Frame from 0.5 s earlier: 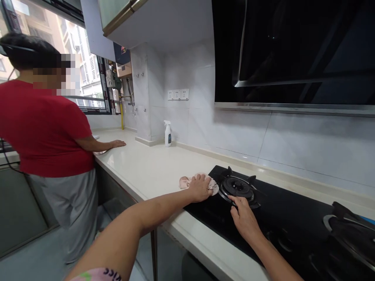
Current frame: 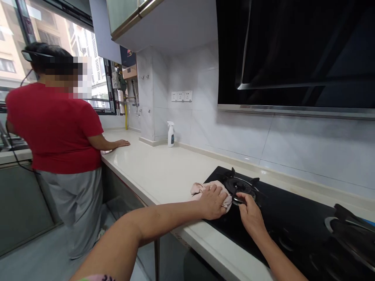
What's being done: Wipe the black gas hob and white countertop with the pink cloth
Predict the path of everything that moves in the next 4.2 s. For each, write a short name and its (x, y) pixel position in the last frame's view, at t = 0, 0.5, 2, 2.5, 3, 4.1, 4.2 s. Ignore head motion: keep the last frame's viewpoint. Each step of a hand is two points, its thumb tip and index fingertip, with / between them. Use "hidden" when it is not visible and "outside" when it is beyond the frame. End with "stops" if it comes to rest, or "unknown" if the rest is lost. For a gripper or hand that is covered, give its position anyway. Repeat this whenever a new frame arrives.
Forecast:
pink cloth: (212, 195) (219, 229) (173, 162) (208, 158) (192, 168) (176, 173) (184, 169)
left hand: (225, 209)/(225, 197) (234, 261)/(239, 234) (180, 165)/(175, 158) (216, 161)/(211, 154) (198, 175)/(196, 166) (183, 175)/(177, 166) (191, 170)/(184, 163)
right hand: (241, 205)/(236, 196) (244, 205)/(239, 199) (226, 226)/(220, 219) unknown

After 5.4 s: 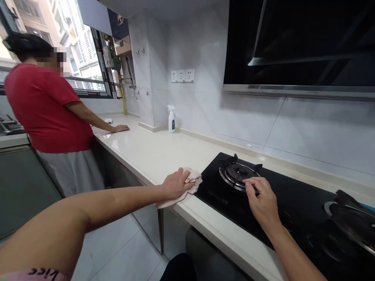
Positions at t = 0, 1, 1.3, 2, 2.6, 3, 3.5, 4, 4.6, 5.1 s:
pink cloth: (183, 186) (201, 179) (201, 181) (201, 174) (229, 222) outside (241, 235) (223, 211) (258, 197) hidden
left hand: (193, 183)/(189, 178) (192, 178)/(193, 166) (168, 171)/(168, 169) (171, 173)/(170, 168) (171, 171)/(170, 165) (171, 171)/(171, 165) (175, 170)/(174, 165) (195, 189)/(198, 181) (196, 191)/(198, 182) (196, 192)/(197, 183)
right hand: (248, 183)/(243, 184) (248, 186)/(244, 188) (232, 192)/(230, 183) (201, 172)/(204, 166) (239, 228)/(237, 214) outside (245, 239)/(249, 232) (231, 208)/(232, 202) (259, 195)/(265, 191) unknown

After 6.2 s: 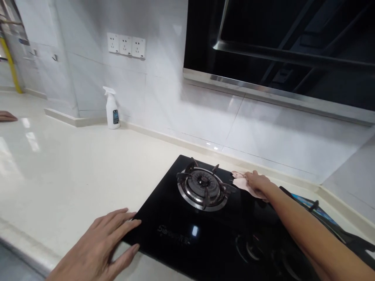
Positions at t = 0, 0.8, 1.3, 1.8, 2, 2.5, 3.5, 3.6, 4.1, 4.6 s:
pink cloth: (247, 184) (250, 220) (247, 194) (251, 199) (255, 210) (270, 232) outside outside outside outside
left hand: (136, 248)/(143, 222) (136, 244)/(141, 225) (133, 243)/(140, 224) (134, 240)/(140, 222) (136, 239)/(140, 221) (136, 236)/(139, 218) (137, 235)/(139, 215) (136, 235)/(139, 215) (138, 234)/(141, 215) (137, 237)/(140, 217)
right hand: (245, 183)/(248, 178) (237, 221)/(237, 208) (239, 189)/(242, 184) (246, 197)/(248, 189) (252, 212)/(249, 197) (279, 232)/(265, 222) outside outside outside outside

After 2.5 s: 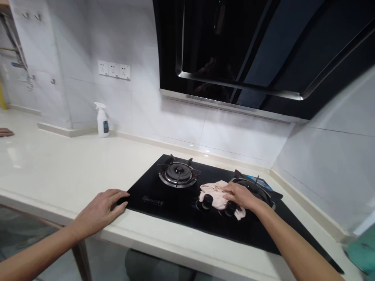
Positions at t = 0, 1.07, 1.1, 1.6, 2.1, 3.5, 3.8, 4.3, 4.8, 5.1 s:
pink cloth: (221, 197) (258, 235) (259, 237) outside (287, 234) (210, 199) (206, 196) (212, 200) (214, 207) (215, 229)
right hand: (225, 196)/(220, 192) (246, 227)/(246, 221) (248, 231)/(247, 226) (319, 280)/(315, 265) (276, 224)/(273, 219) (210, 201)/(212, 185) (214, 208)/(211, 190) (209, 217)/(217, 197) (211, 224)/(217, 209) (215, 249)/(218, 224)

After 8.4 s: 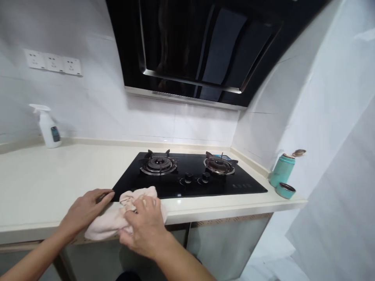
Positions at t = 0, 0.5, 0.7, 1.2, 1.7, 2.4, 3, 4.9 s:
pink cloth: (126, 213) (231, 198) (250, 193) (237, 180) (239, 172) (241, 192) (158, 205) (163, 258)
left hand: (114, 195)/(114, 194) (116, 196)/(115, 194) (116, 197)/(116, 193) (141, 197)/(140, 190) (143, 195)/(141, 190) (145, 197)/(142, 187) (144, 197)/(143, 189) (121, 248)/(128, 238)
right hand: (120, 235)/(128, 216) (235, 201)/(234, 196) (255, 192)/(256, 190) (237, 178)/(240, 177) (239, 170)/(240, 169) (235, 191)/(234, 188) (157, 207)/(158, 203) unknown

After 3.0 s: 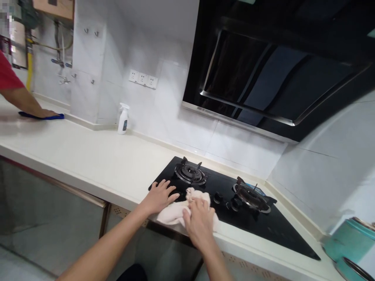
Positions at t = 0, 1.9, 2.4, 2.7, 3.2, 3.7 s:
pink cloth: (187, 209) (190, 264) (186, 278) (194, 277) outside outside
left hand: (177, 196)/(176, 189) (159, 233)/(162, 227) (158, 248)/(156, 234) outside/(183, 264) (169, 267)/(171, 276) (178, 275)/(176, 278)

